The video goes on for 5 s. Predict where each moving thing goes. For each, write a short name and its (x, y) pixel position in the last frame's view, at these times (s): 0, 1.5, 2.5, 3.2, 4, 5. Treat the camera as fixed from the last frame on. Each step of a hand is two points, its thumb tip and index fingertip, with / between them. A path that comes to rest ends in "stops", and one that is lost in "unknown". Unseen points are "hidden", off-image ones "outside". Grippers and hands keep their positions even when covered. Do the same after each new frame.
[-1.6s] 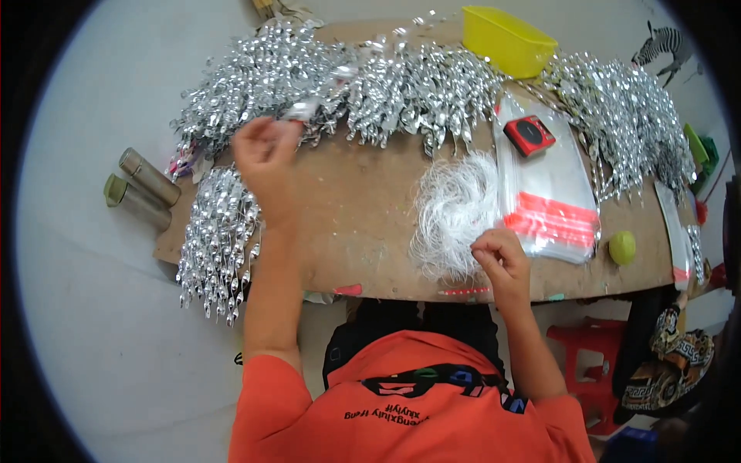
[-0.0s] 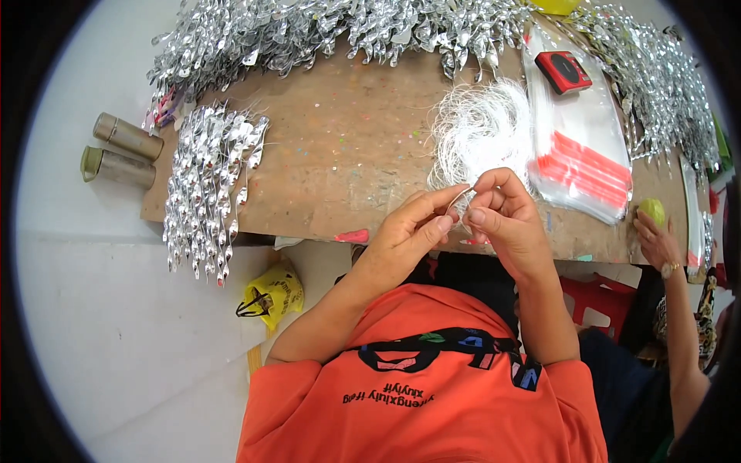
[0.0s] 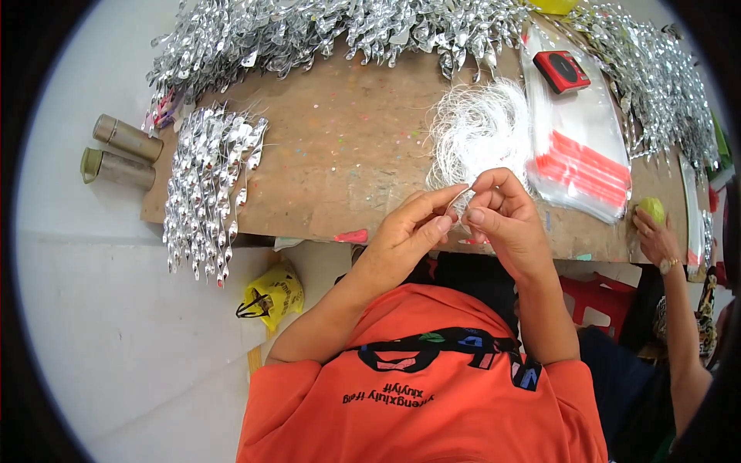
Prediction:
silver twisted spiral rod: (455, 208) (453, 223) (496, 218) (472, 213) (427, 266) (468, 210)
thin white string: (463, 194) hidden hidden hidden (484, 231) (478, 213)
left hand: (448, 222)/(460, 190) (454, 204)/(455, 200) (481, 233)/(488, 214) (473, 225)/(481, 199) (471, 223)/(457, 226) (457, 215)/(474, 209)
right hand: (474, 209)/(479, 185) (473, 224)/(474, 205) (515, 237)/(518, 206) (550, 237)/(567, 186) (492, 256)/(489, 244) (498, 227)/(499, 227)

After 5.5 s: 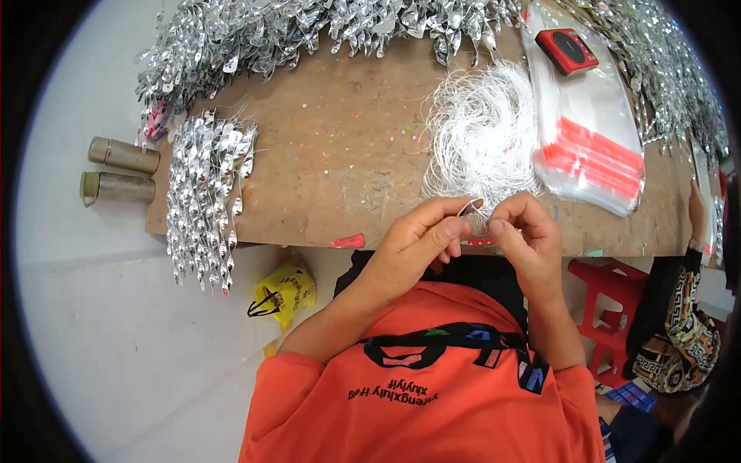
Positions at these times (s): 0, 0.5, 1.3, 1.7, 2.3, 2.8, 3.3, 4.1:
silver twisted spiral rod: (468, 210) (468, 235) hidden hidden (444, 227) (432, 246) (416, 285) hidden
thin white string: (475, 211) (480, 236) (486, 226) (484, 222) (482, 215) (478, 221) (471, 224) (457, 231)
left hand: (457, 221)/(472, 205) (463, 241)/(473, 224) (477, 217)/(478, 220) (484, 218)/(487, 204) (455, 237)/(461, 222) (444, 255)/(452, 241) (445, 240)/(447, 222) (437, 237)/(437, 237)
right hand: (496, 224)/(498, 226) (494, 232)/(491, 227) (488, 228)/(479, 221) (486, 222)/(485, 221) (532, 191)/(529, 193) (531, 185)/(527, 185) (475, 233)/(467, 233) (489, 232)/(484, 225)

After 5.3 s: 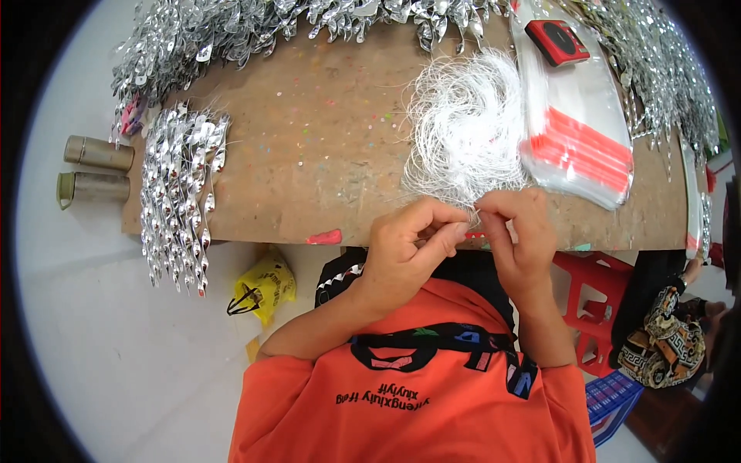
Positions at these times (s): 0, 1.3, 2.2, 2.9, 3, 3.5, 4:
silver twisted spiral rod: (353, 271) hidden (433, 306) (328, 293) (328, 292) (403, 261) (288, 223)
thin white string: (475, 216) hidden (482, 261) (476, 205) (481, 204) (448, 207) (334, 145)
left hand: (457, 228)/(460, 220) (422, 216)/(424, 209) (467, 260)/(466, 252) (456, 213)/(459, 207) (458, 216)/(460, 210) (423, 203)/(431, 202) (307, 197)/(310, 185)
right hand: (483, 214)/(484, 211) (452, 226)/(459, 215) (487, 249)/(483, 239) (491, 198)/(491, 195) (507, 185)/(504, 182) (472, 204)/(470, 205) (562, 151)/(554, 132)

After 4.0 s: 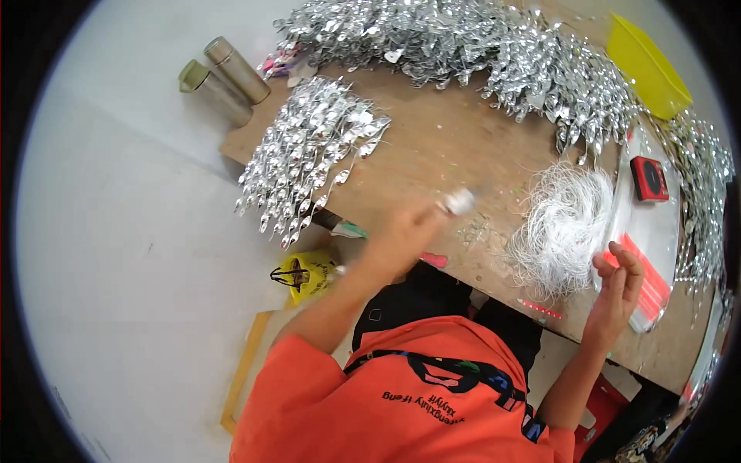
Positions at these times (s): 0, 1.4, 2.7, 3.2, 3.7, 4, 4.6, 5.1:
silver twisted spiral rod: hidden hidden (515, 50) (481, 284) (529, 264) (535, 273) (530, 278) (437, 280)
thin white string: hidden hidden hidden (541, 288) (531, 264) (541, 270) (539, 274) (548, 274)
left hand: (440, 220)/(442, 212) (466, 142)/(477, 122) (476, 28)/(478, 18) (514, 256)/(523, 250) (523, 273)/(531, 262) (527, 285)/(538, 269) (534, 266)/(536, 266) (521, 286)/(538, 271)
right hand: (623, 267)/(623, 251) (505, 267)/(507, 265) (569, 277)/(572, 262) (556, 287)/(561, 258) (549, 283)/(553, 251) (548, 284)/(550, 258) (546, 283)/(545, 270) (567, 267)/(560, 267)

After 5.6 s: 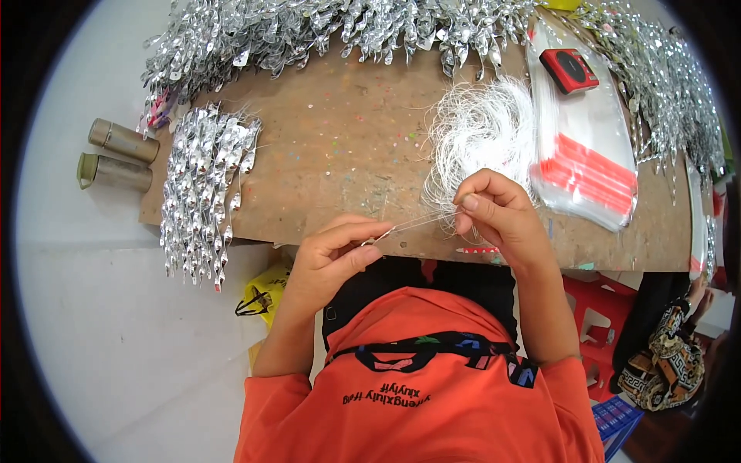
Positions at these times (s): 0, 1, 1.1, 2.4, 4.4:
silver twisted spiral rod: (361, 245) (404, 292) (406, 288) hidden (353, 257)
thin white string: (417, 222) (440, 247) (441, 245) (451, 228) (442, 232)
left hand: (376, 253)/(386, 230) (427, 278)/(443, 261) (427, 269)/(443, 253) (436, 240)/(440, 236) (438, 242)/(439, 237)
right hand: (467, 198)/(461, 200) (450, 219)/(444, 223) (451, 221)/(445, 224) (458, 226)/(459, 223) (459, 234)/(456, 225)

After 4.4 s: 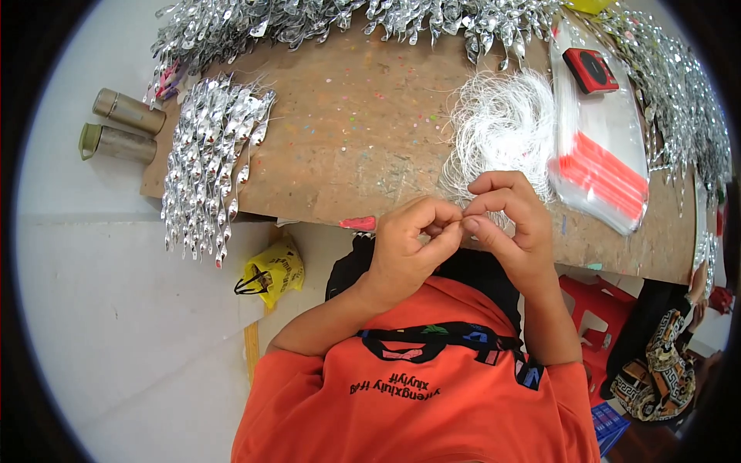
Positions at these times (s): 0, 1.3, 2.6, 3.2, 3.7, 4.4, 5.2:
silver twisted spiral rod: (368, 236) (372, 244) (372, 241) (363, 268) (209, 170) hidden hidden
thin white string: (463, 216) (471, 218) (478, 213) hidden hidden hidden hidden
left hand: (458, 227)/(459, 221) (457, 212)/(459, 214) (467, 218)/(470, 219) (457, 267)/(474, 247) (229, 109)/(227, 95) (351, 6)/outside outside
right hand: (481, 220)/(478, 211) (482, 219)/(484, 212) (484, 221)/(486, 208) (571, 161)/(569, 159) (551, 179)/(548, 162) (520, 199)/(518, 189) (515, 207)/(513, 198)

